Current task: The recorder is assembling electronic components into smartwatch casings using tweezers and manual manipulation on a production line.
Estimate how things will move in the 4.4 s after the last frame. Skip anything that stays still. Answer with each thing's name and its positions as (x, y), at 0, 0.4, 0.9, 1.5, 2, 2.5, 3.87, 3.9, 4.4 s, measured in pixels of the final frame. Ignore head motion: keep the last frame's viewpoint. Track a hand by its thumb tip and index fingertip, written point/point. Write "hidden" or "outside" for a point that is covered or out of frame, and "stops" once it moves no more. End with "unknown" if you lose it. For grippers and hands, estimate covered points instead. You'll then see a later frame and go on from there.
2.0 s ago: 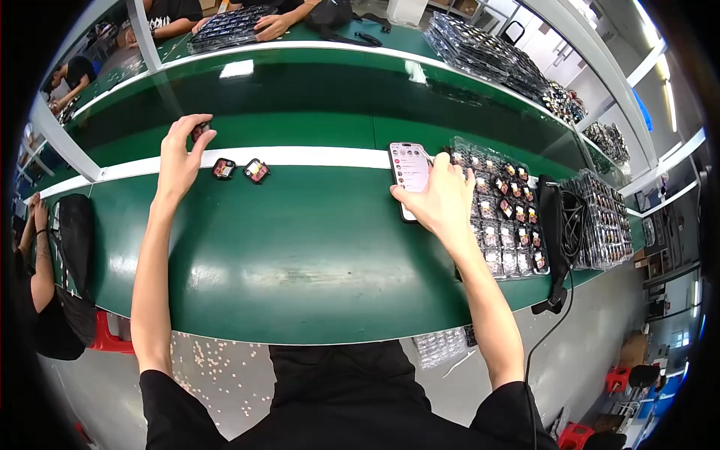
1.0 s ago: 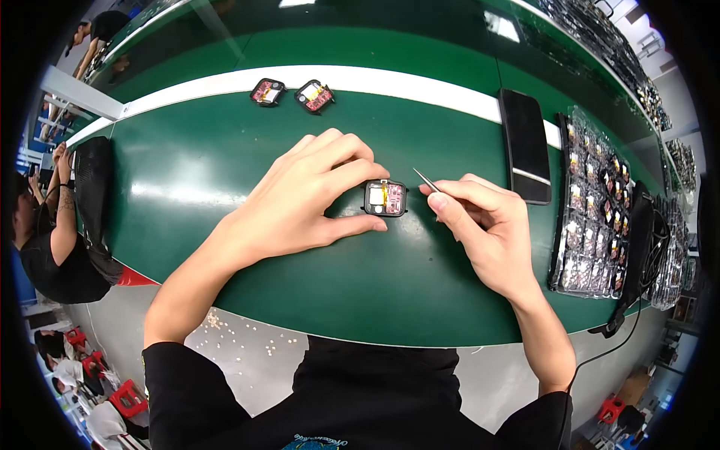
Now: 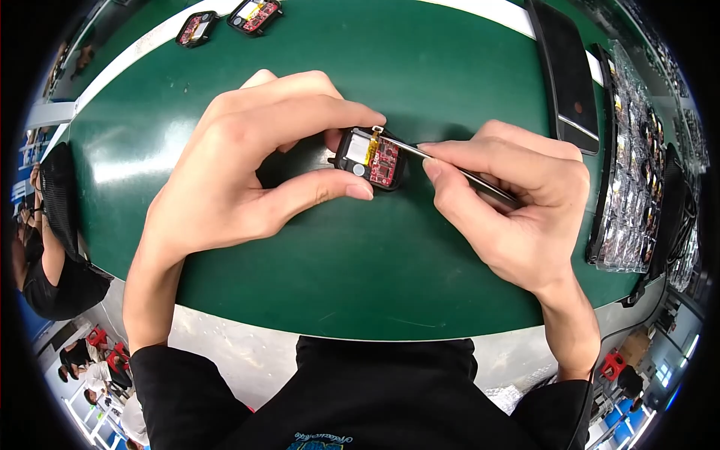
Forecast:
metal tweezers: (444, 166) (447, 159) (438, 165) (440, 163) (434, 165) (435, 163) (433, 173) (434, 175) (450, 140)
open black smartwatch casing: (371, 159) (367, 150) (369, 151) (357, 159) (358, 160) (357, 160) (354, 164) (354, 165) (361, 159)
left hand: (346, 202)/(369, 124) (351, 198)/(366, 112) (344, 192)/(358, 121) (337, 209)/(348, 121) (340, 214)/(350, 127) (340, 214)/(350, 124) (342, 207)/(350, 137) (342, 207)/(351, 137) (336, 203)/(369, 123)
right hand: (441, 170)/(429, 151) (446, 164)/(434, 144) (438, 168)/(426, 134) (436, 169)/(423, 149) (431, 171)/(421, 151) (432, 171)/(422, 148) (433, 174)/(418, 160) (433, 174)/(418, 161) (451, 155)/(439, 129)

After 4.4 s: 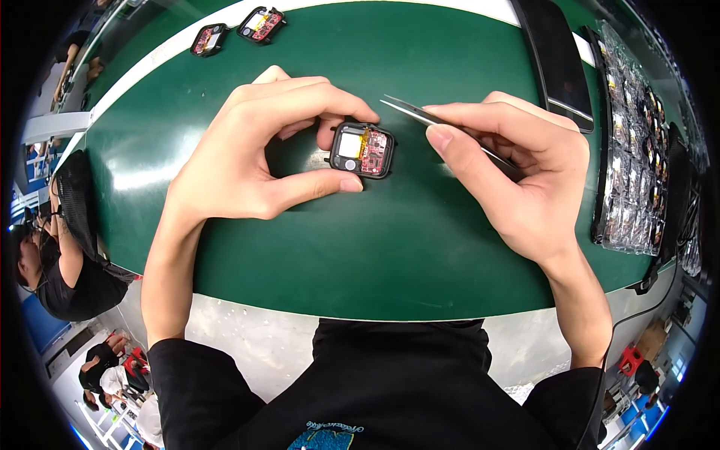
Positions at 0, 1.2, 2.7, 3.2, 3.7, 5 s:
metal tweezers: (441, 126) (627, 155) (463, 153) (463, 143) (454, 143) (455, 152)
open black smartwatch casing: (362, 150) (615, 155) hidden hidden hidden hidden
open black smartwatch casing: (261, 25) hidden (394, 141) (394, 134) (395, 136) (386, 149)
left hand: (341, 191)/(367, 116) (267, 58)/(280, 25) (375, 178)/(396, 114) (372, 173)/(393, 108) (374, 169)/(391, 111) (369, 187)/(385, 120)
right hand: (443, 139)/(430, 116) (603, 169)/(630, 146) (454, 151)/(452, 145) (459, 145)/(451, 124) (454, 147)/(450, 128) (448, 155)/(440, 140)

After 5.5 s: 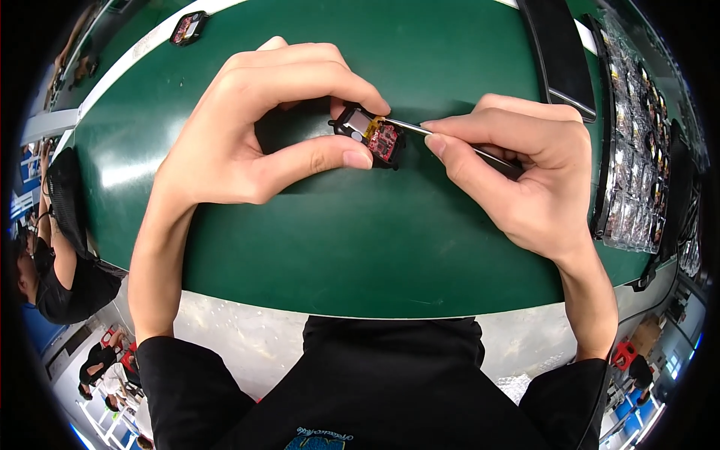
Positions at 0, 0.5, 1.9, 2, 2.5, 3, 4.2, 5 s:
metal tweezers: (448, 141) (448, 136) (441, 134) (441, 136) (445, 141) (441, 145) (417, 147) (371, 115)
left hand: (348, 174)/(366, 110) (346, 175)/(373, 106) (344, 170)/(365, 100) (342, 175)/(364, 101) (341, 179)/(368, 107) (347, 187)/(359, 117) (343, 178)/(367, 114) (305, 142)/(337, 69)
right hand: (442, 141)/(431, 129) (449, 143)/(437, 127) (437, 139)/(429, 120) (436, 140)/(427, 121) (438, 145)/(429, 130) (435, 147)/(424, 134) (434, 162)/(426, 146) (376, 166)/(386, 113)

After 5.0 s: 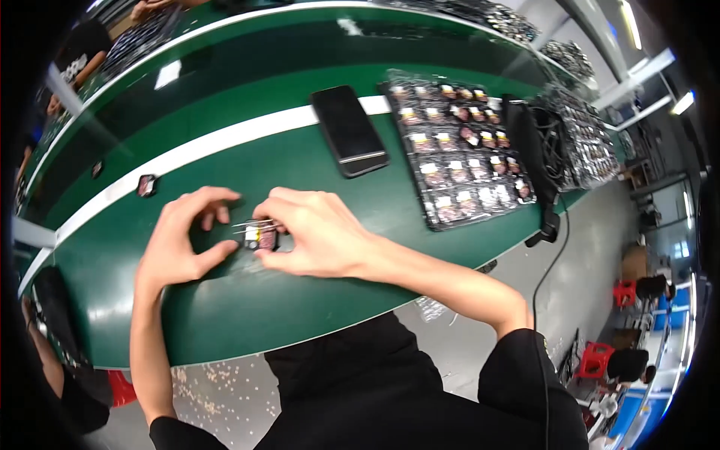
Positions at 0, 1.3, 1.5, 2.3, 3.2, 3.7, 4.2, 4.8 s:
metal tweezers: (257, 224) (290, 179) (282, 191) (290, 214) (290, 215) stops
open black smartwatch casing: (146, 184) (250, 214) (250, 218) (254, 225) (252, 223) (251, 226) stops
left hand: (229, 248)/(235, 203) (251, 237)/(253, 181) (256, 239)/(251, 188) (256, 254)/(254, 206) (251, 249)/(246, 211) (250, 256)/(247, 210) (249, 259)/(249, 214) (253, 257)/(249, 216)
right hand: (267, 251)/(264, 221) (287, 185)/(275, 169) (278, 197)/(267, 187) (286, 216)/(281, 211) (286, 219)/(281, 209) (284, 218)/(272, 209) (285, 221)/(277, 213) (286, 223)/(277, 217)

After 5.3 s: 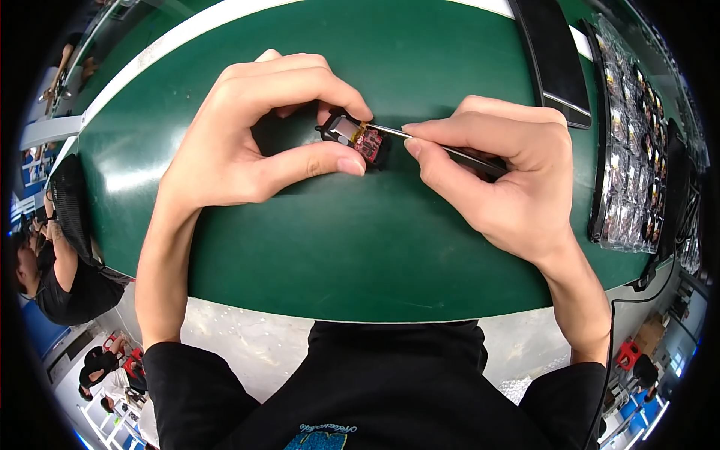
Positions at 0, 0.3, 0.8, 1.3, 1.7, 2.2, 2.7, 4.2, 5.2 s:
metal tweezers: (430, 144) (439, 93) (370, 121) (626, 196) (645, 195) (627, 118) (434, 80) (449, 142) (447, 145)
open black smartwatch casing: (354, 139) (364, 132) (355, 142) (611, 190) (639, 200) hidden hidden hidden hidden
open black smartwatch casing: (162, 12) (162, 12) (162, 12) (162, 12) outside (368, 93) (360, 126) (379, 136) (375, 133)
left hand: (350, 183)/(357, 117) (352, 176)/(365, 107) (313, 173)/(356, 92) (274, 21)/outside outside (378, 129)/(412, 60) (344, 176)/(374, 89) (355, 177)/(378, 107) (350, 175)/(368, 101)
right hand: (423, 145)/(414, 133) (446, 114)/(442, 102) (363, 171)/(379, 120) (600, 209)/(623, 189) (633, 185)/(642, 192) (629, 137)/(613, 115) (435, 94)/(419, 75) (443, 143)/(438, 132) (436, 141)/(428, 121)

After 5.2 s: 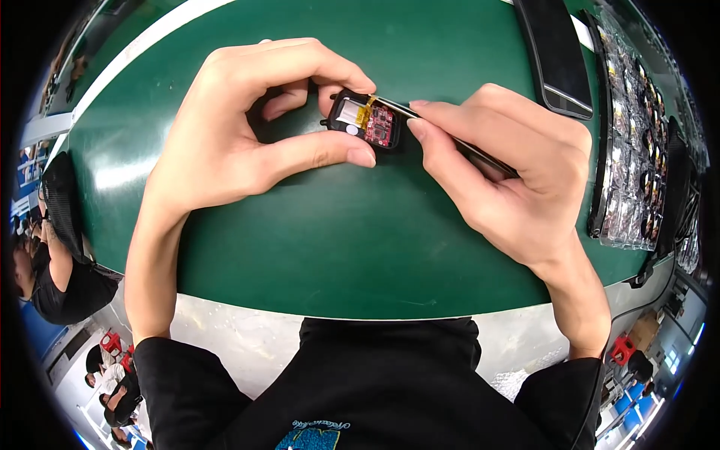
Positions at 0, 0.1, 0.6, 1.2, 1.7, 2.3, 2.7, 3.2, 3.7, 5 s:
metal tweezers: (441, 132) (433, 133) (435, 139) (434, 140) (435, 142) (467, 124) (384, 112) (633, 228) (622, 225) (439, 78)
open black smartwatch casing: (366, 120) (361, 126) (351, 134) (357, 139) (362, 138) (366, 150) (368, 141) (634, 222) hidden hidden
open black smartwatch casing: hidden hidden hidden hidden hidden (66, 88) (66, 88) (66, 88) (66, 88) (164, 2)
left hand: (339, 163)/(357, 86) (335, 171)/(353, 87) (332, 185)/(357, 99) (342, 190)/(359, 112) (346, 184)/(363, 112) (372, 186)/(385, 108) (334, 163)/(353, 86) (314, 161)/(327, 112) (314, 89)/(313, 73) (199, 13)/outside
right hand: (430, 128)/(421, 107) (428, 135)/(420, 118) (424, 140)/(417, 127) (424, 140)/(418, 131) (424, 143)/(416, 130) (433, 141)/(435, 107) (363, 164)/(378, 107) (617, 219)/(633, 212) (600, 201)/(619, 174) (398, 80)/(409, 57)

